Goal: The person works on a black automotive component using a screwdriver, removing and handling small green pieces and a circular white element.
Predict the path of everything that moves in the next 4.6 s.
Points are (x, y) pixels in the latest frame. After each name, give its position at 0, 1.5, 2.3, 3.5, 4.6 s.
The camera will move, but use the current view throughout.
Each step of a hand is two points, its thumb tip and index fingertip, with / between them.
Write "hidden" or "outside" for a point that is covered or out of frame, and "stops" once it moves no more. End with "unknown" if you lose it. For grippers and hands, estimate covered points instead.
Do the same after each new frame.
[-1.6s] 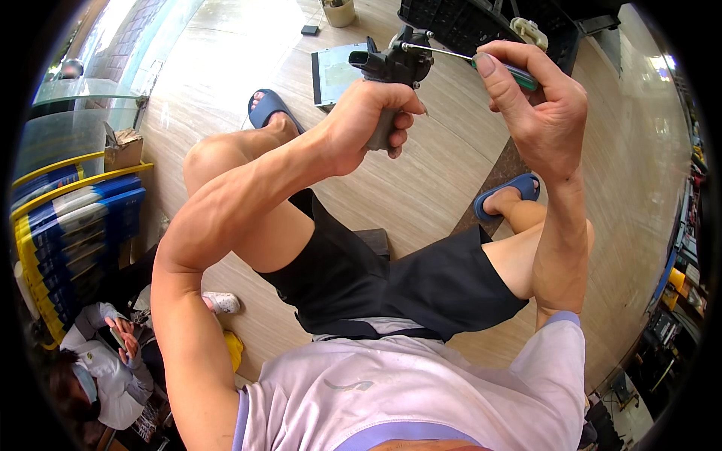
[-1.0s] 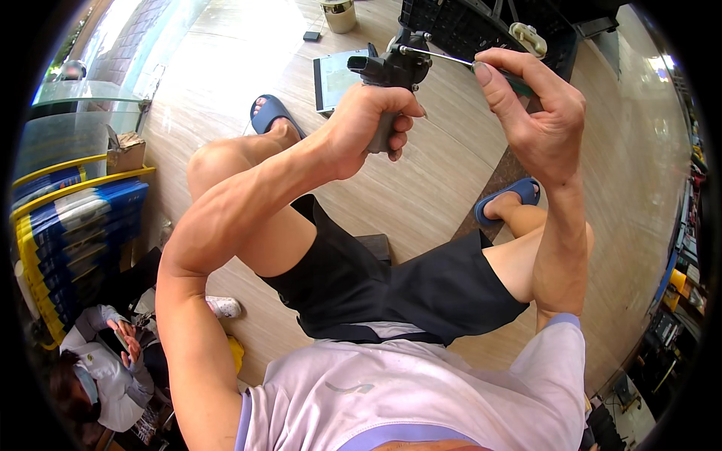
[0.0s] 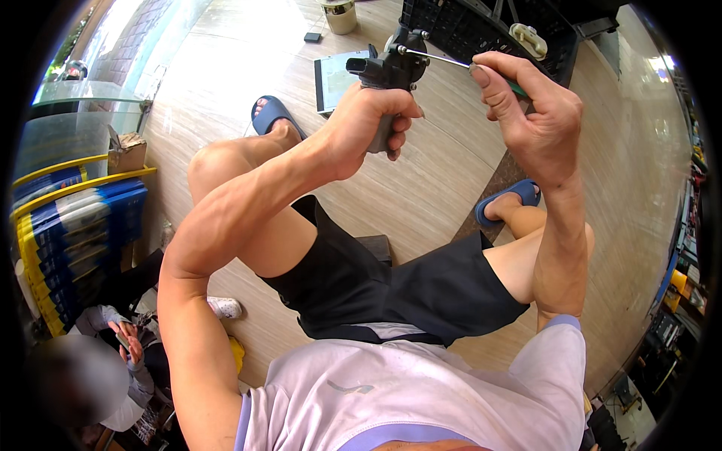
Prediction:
black window motor with round white cover: (391, 73) (376, 68) (391, 69) stops
green-handled screwdriver: (479, 70) (456, 77) (479, 69) stops
left hand: (417, 106)/(414, 108) (399, 102)/(388, 112) (412, 106)/(401, 112) stops
right hand: (477, 75)/(482, 64) (452, 88)/(456, 71) (484, 58)/(491, 30) (489, 62)/(477, 51) (487, 59)/(479, 43)

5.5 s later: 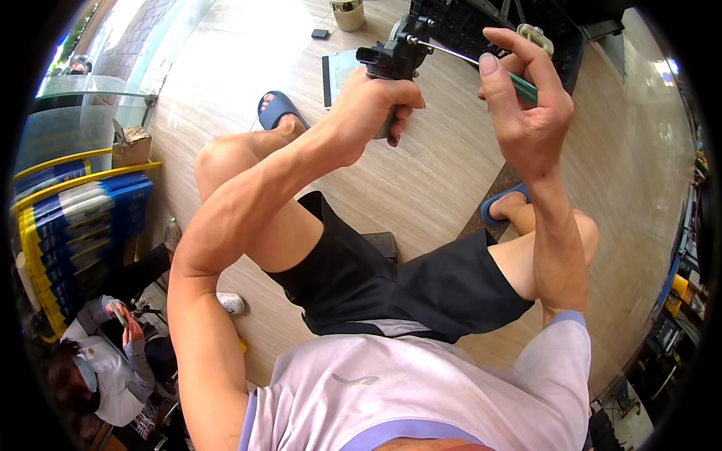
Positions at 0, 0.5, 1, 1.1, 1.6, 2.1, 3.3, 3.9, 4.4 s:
black window motor with round white cover: (395, 61) (397, 62) (399, 64) (397, 64) (402, 63) (402, 55) (404, 56) (380, 51) (379, 50)
green-handled screwdriver: (485, 67) (487, 69) (489, 70) (488, 68) (488, 65) (500, 80) (498, 83) (477, 71) (477, 73)
right hand: (489, 53)/(481, 34) (494, 58)/(487, 43) (486, 59)/(483, 45) (486, 55)/(484, 38) (488, 60)/(484, 47) (503, 69)/(500, 65) (499, 76)/(496, 71) (470, 60)/(473, 37) (477, 66)/(478, 52)

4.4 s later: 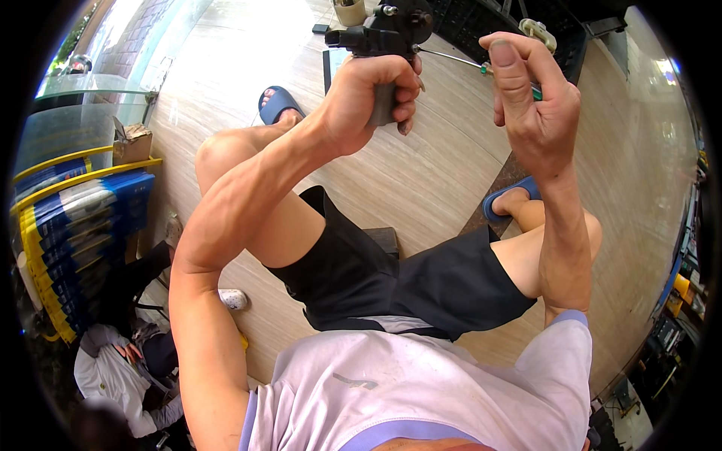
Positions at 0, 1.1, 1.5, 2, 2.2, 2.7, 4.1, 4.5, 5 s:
black window motor with round white cover: (388, 44) (390, 44) (393, 48) (392, 48) (391, 47) (394, 50) (400, 54) (413, 63) (409, 61)
green-handled screwdriver: (486, 69) (487, 66) (491, 69) (490, 64) (491, 66) (496, 69) (529, 46) (539, 43) (539, 46)
left hand: (412, 75)/(417, 79) (417, 80)/(436, 69) (425, 80)/(437, 64) (429, 81)/(435, 65) (429, 80)/(433, 67) (433, 84)/(436, 69) (437, 93)/(438, 77) (448, 104)/(445, 89) (444, 104)/(445, 86)
right hand: (486, 61)/(486, 47) (490, 59)/(495, 39) (494, 67)/(497, 41) (495, 55)/(498, 35) (492, 55)/(500, 45) (498, 64)/(507, 42) (530, 49)/(537, 33) (541, 44)/(542, 35) unknown

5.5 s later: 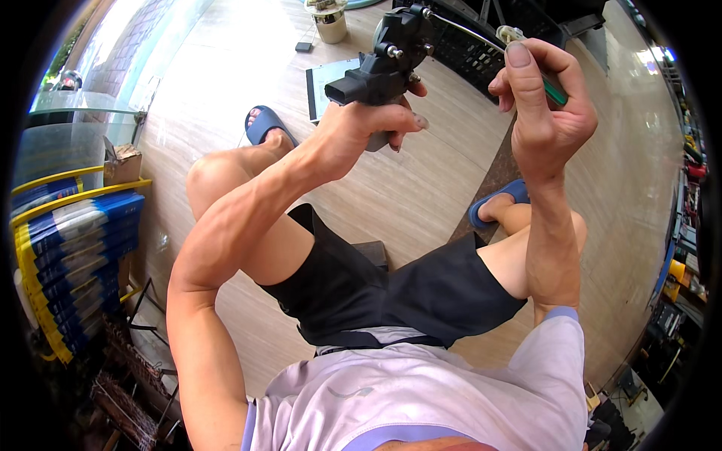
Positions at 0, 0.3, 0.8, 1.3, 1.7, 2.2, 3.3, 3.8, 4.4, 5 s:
black window motor with round white cover: (385, 79) (383, 77) (380, 73) (381, 77) (381, 78) (378, 80) (377, 78) (382, 77) (390, 65) (389, 64)
green-handled screwdriver: (508, 55) (508, 52) (500, 46) (499, 51) (504, 51) (504, 54) (505, 58) (510, 59) (515, 59) (588, 78)
left hand: (420, 119)/(420, 101) (418, 118)/(420, 100) (413, 111)/(413, 96) (411, 115)/(410, 101) (409, 117)/(407, 103) (405, 119)/(403, 104) (407, 119)/(403, 101) (410, 119)/(406, 101) (416, 110)/(415, 95) (415, 116)/(413, 93)
right hand: (516, 51)/(513, 46) (515, 50)/(514, 45) (504, 43)/(502, 40) (501, 49)/(502, 45) (513, 45)/(502, 46) (523, 53)/(510, 31) (513, 60)/(516, 50) (514, 55)/(519, 46) (515, 60)/(527, 45) (615, 51)/(587, 59)

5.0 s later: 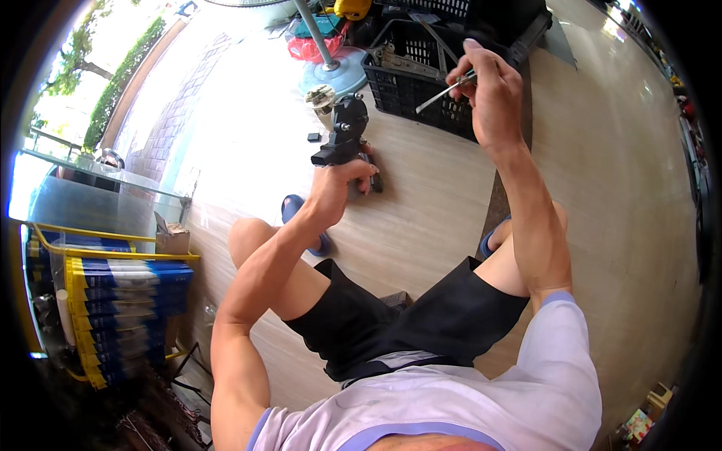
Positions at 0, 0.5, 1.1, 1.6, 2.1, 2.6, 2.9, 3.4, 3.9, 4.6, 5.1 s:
black window motor with round white cover: (345, 138) (381, 135) (395, 132) (389, 138) (391, 139) (387, 138) (388, 140) (390, 134) stops
green-handled screwdriver: (461, 81) (432, 124) (428, 116) (422, 119) (421, 119) (417, 118) (418, 123) stops
left hand: (370, 166)/(369, 152) (390, 165)/(387, 148) (399, 152)/(396, 135) (388, 152)/(383, 139) (387, 154)/(378, 135) (389, 150)/(370, 133) (389, 150)/(373, 131) (387, 149)/(375, 128) stops
right hand: (466, 45)/(456, 68) (402, 88)/(403, 108) (416, 82)/(412, 99) (408, 96)/(403, 95) (414, 91)/(402, 94) (415, 87)/(404, 102) (413, 85)/(407, 112) (416, 90)/(407, 107) (415, 91)/(403, 106) stops

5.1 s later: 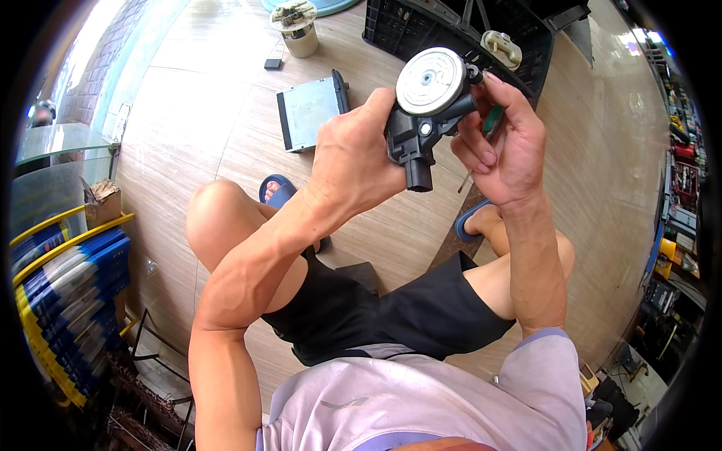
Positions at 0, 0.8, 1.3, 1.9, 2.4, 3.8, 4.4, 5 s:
black window motor with round white cover: (421, 115) (421, 116) (419, 114) (418, 112) (417, 112) (398, 122) (377, 97) (385, 96)
green-handled screwdriver: (484, 138) (484, 139) (483, 138) (485, 137) (484, 139) (475, 145) (463, 139) (461, 148)
left hand: (407, 141)/(404, 106) (408, 140)/(404, 110) (413, 144)/(398, 116) (417, 142)/(394, 119) (402, 141)/(402, 110) (395, 143)/(393, 118) (387, 126)/(381, 107) (392, 125)/(383, 104)
right hand: (494, 82)/(466, 91) (496, 79)/(474, 97) (493, 79)/(471, 93) (494, 77)/(470, 85) (495, 78)/(470, 90) (464, 85)/(457, 101) (421, 111)/(404, 103) (433, 100)/(412, 109)

